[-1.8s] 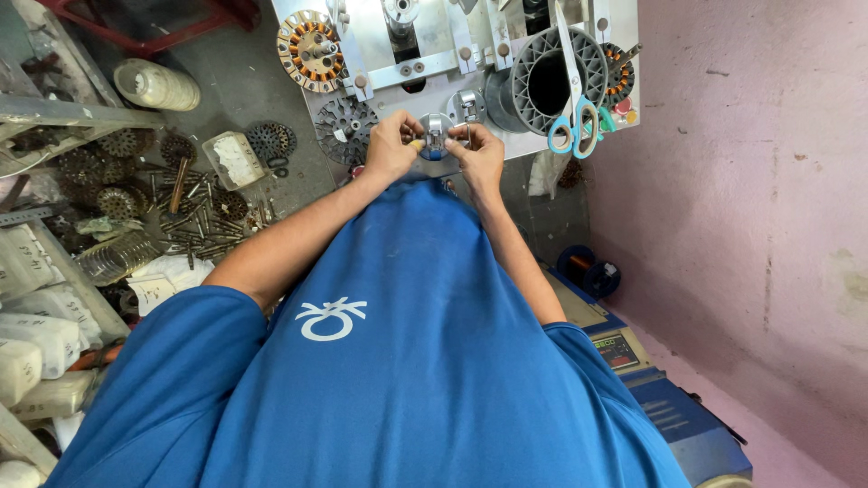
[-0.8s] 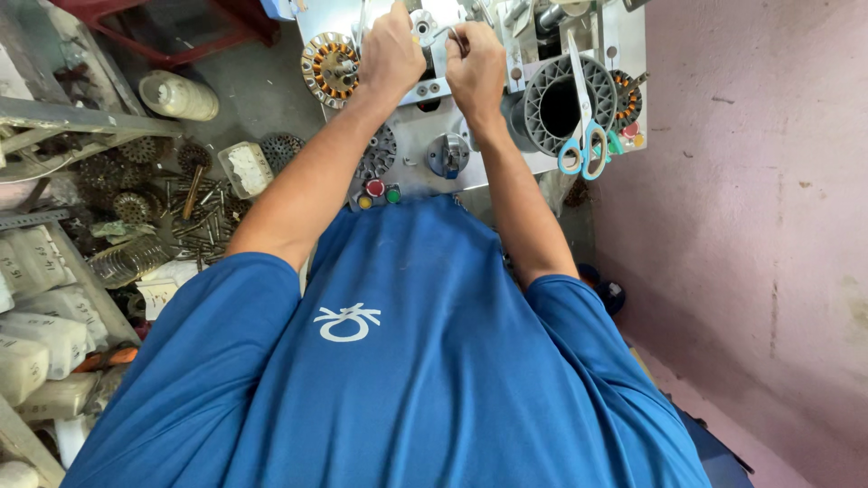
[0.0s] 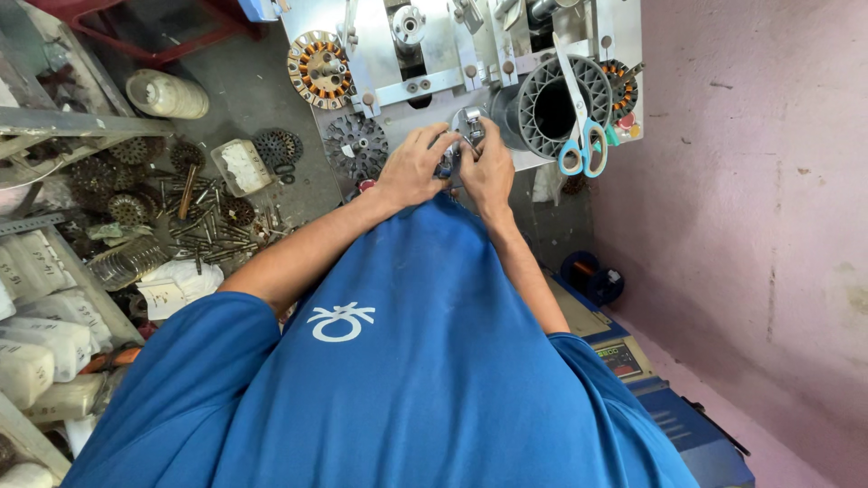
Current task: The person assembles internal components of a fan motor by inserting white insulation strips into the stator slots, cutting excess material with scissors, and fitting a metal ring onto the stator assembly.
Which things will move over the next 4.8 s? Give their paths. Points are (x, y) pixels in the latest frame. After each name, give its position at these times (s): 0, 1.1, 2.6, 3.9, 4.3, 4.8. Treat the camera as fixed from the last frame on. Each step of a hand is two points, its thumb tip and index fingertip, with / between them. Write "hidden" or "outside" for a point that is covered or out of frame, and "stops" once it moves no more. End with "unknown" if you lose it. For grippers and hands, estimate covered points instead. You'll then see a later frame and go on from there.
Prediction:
round metal fixture with raised block: (469, 126) (438, 150) (454, 125) (442, 150) stops
small L-shaped hex key: hidden hidden (486, 136) (471, 89) (433, 25) (480, 102)
right hand: (464, 142)/(479, 121) (441, 157)/(457, 143) (463, 137)/(475, 143) (444, 93)/(454, 79) (423, 25)/(428, 12) (457, 99)/(465, 92)

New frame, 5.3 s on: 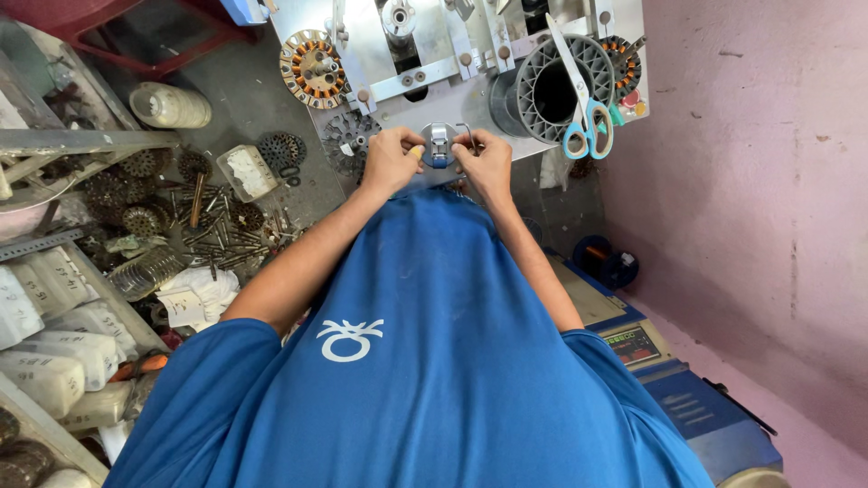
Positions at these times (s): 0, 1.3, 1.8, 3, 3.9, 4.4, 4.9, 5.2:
small L-shaped hex key: (469, 136) (468, 123) (470, 119) (462, 147) (450, 147) (450, 148) (449, 153) (466, 151)
left hand: (421, 147)/(423, 141) (423, 142)/(431, 110) (449, 161)/(445, 118) (449, 156)/(437, 125) (444, 156)/(430, 129) (444, 159)/(428, 130) (445, 164)/(429, 132) (450, 168)/(442, 130)
right hand: (456, 147)/(457, 141) (453, 131)/(462, 124) (456, 129)/(466, 123) (453, 141)/(458, 135) (442, 148)/(451, 139) (439, 154)/(448, 149) (447, 154)/(440, 147) (457, 148)/(456, 139)

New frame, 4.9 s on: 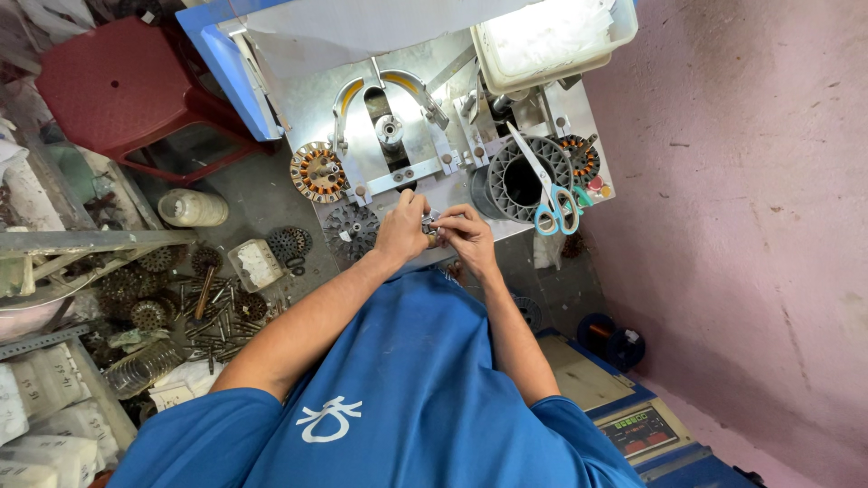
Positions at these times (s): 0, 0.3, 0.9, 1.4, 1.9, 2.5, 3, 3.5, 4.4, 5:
round metal fixture with raised block: (430, 226) (435, 225) (443, 211) (444, 215) (440, 215) (441, 218) (439, 220) (439, 214) stops
small L-shaped hex key: (443, 229) (458, 227) (490, 209) (477, 212) (459, 222) (462, 217) (456, 216) (470, 201) (460, 212) (462, 211)
left hand: (440, 239)/(426, 212) (444, 242)/(437, 210) (458, 206)/(429, 214) (448, 234)/(442, 200) stops
right hand: (442, 230)/(435, 224) (450, 224)/(449, 217) (480, 214)/(484, 211) (467, 215)/(467, 209) (446, 220)/(451, 214) (449, 214)/(458, 217) (453, 225)/(449, 216) (475, 210)/(469, 197) (458, 215)/(457, 207) (460, 214)/(458, 207)

